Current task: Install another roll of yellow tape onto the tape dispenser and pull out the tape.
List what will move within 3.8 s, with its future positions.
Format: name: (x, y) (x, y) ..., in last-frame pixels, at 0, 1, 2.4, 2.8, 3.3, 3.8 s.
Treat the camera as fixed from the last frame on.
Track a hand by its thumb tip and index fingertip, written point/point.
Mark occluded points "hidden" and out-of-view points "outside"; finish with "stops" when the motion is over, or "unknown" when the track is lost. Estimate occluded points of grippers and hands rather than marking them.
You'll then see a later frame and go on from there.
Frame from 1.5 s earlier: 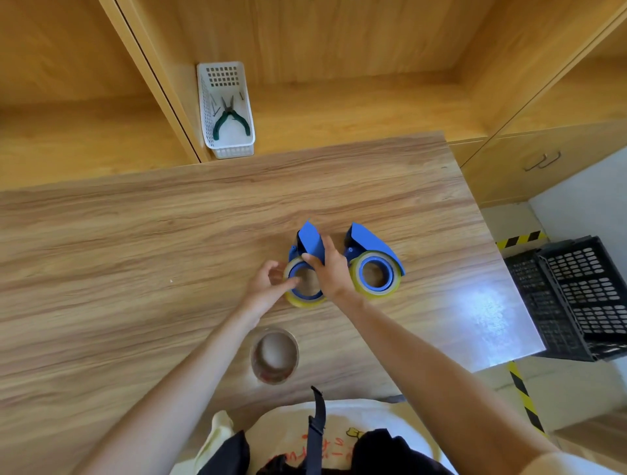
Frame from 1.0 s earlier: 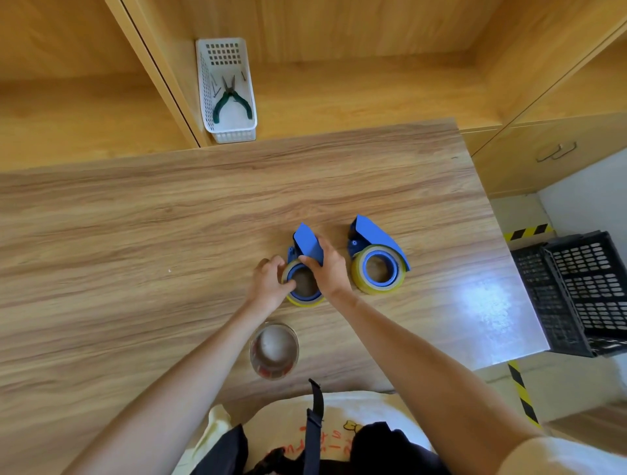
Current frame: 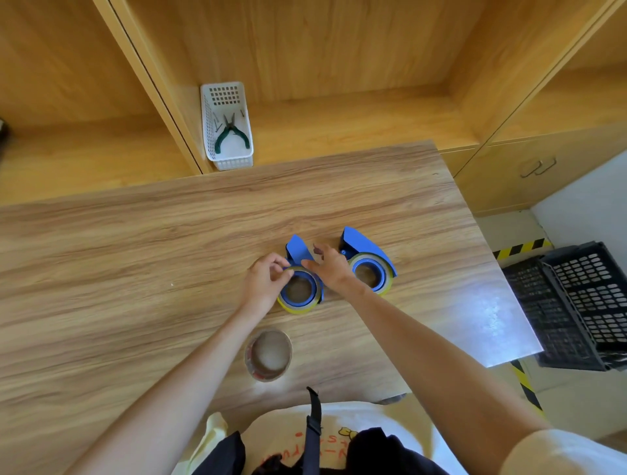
blue tape dispenser with yellow tape: (367, 262) (377, 252) (391, 251) (391, 251) (395, 256) (392, 261)
left hand: (292, 272)/(288, 270) (371, 264)/(352, 254) (406, 252)/(387, 267) (406, 257)/(401, 258) (419, 261)/(401, 263) (410, 284)/(398, 269)
right hand: (303, 260)/(315, 245) (385, 266)/(383, 250) (392, 238)/(390, 236) (391, 233)/(393, 237) (395, 237)/(395, 242) (407, 239)/(394, 244)

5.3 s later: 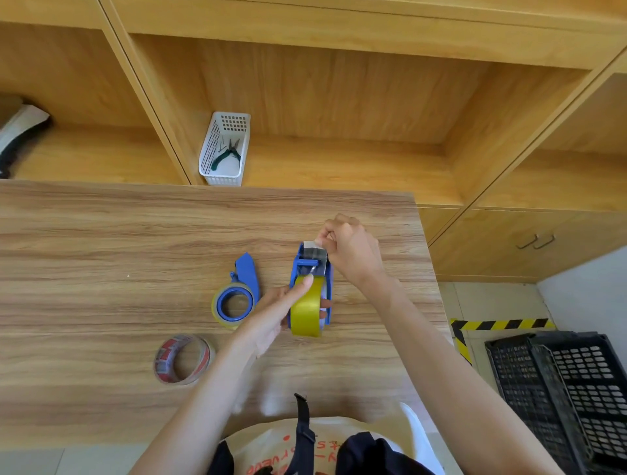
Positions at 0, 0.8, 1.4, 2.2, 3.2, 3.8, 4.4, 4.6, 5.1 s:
blue tape dispenser with yellow tape: (311, 290) (318, 293) (315, 297) (321, 304) (302, 289) (301, 281) (288, 296) stops
left hand: (318, 280)/(325, 292) (324, 334)/(330, 304) (325, 303)/(325, 305) (324, 327)/(327, 314) (297, 302)/(309, 297) (277, 281)/(288, 281) (248, 309)/(260, 294) (251, 313)/(261, 296) (251, 315)/(261, 293)
right hand: (323, 238)/(324, 242) (335, 224)/(330, 225) (335, 231)/(330, 233) (342, 259)/(347, 256) (333, 247)/(312, 258) (303, 266)/(307, 250) (288, 286)/(296, 265) (288, 284)/(296, 266) (280, 285)/(291, 267)

